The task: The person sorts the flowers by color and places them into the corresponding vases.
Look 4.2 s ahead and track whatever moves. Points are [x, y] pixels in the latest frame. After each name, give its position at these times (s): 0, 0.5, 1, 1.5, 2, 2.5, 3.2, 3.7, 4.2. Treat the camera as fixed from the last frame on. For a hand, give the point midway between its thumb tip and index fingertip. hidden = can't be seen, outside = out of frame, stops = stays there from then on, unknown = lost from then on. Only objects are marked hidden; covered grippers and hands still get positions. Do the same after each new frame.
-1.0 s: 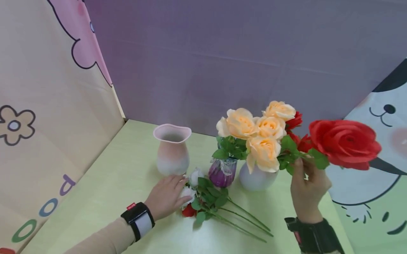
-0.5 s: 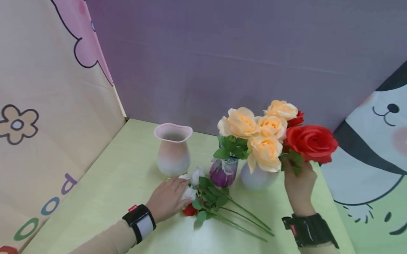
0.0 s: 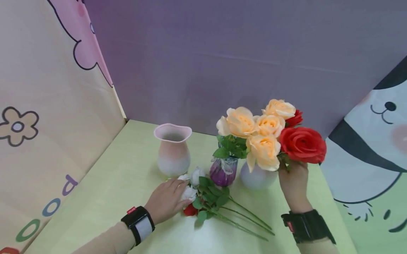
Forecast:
left hand: [190, 191] [183, 189] [177, 190] [175, 194] [174, 198] [174, 202] stops
right hand: [281, 160] [284, 164] [273, 171] [240, 188] [221, 206] [216, 211] stops

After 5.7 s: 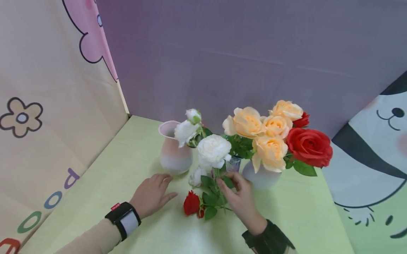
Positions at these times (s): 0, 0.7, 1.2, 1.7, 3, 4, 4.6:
white multi-bloom flower stem: [208, 148] [250, 85] [266, 77] [219, 101] [199, 119] stops
left hand: [175, 185] [178, 174] [181, 175] [182, 177] [183, 181] [180, 193] [178, 196]
right hand: [220, 180] [231, 131] [230, 114] [205, 127] [213, 160] [220, 203] [222, 208]

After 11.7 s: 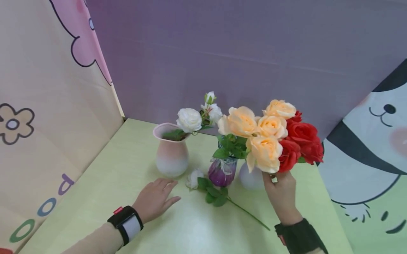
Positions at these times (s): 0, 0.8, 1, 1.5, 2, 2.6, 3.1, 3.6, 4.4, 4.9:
single white rose: [210, 188] [210, 188] [210, 188] [209, 189] [205, 198] [203, 200] [198, 198] [198, 175] [228, 161] [268, 151]
left hand: [179, 190] [170, 191] [169, 193] [171, 198] [171, 200] [171, 199] [170, 199] [169, 190] [167, 174] [172, 165]
right hand: [267, 169] [232, 190] [230, 193] [228, 199] [226, 209] [224, 211] [222, 206] [219, 193] [227, 170] [229, 148]

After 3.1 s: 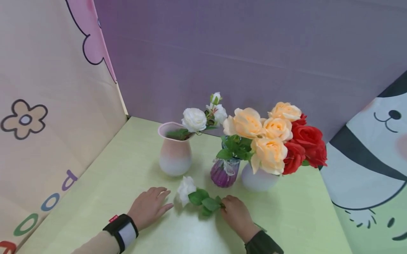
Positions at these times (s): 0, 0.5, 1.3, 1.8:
single white rose: [200, 198] [202, 175] [232, 161] [274, 152]
left hand: [172, 198] [171, 188] [171, 173] [175, 164]
right hand: [224, 207] [222, 193] [231, 170] [235, 149]

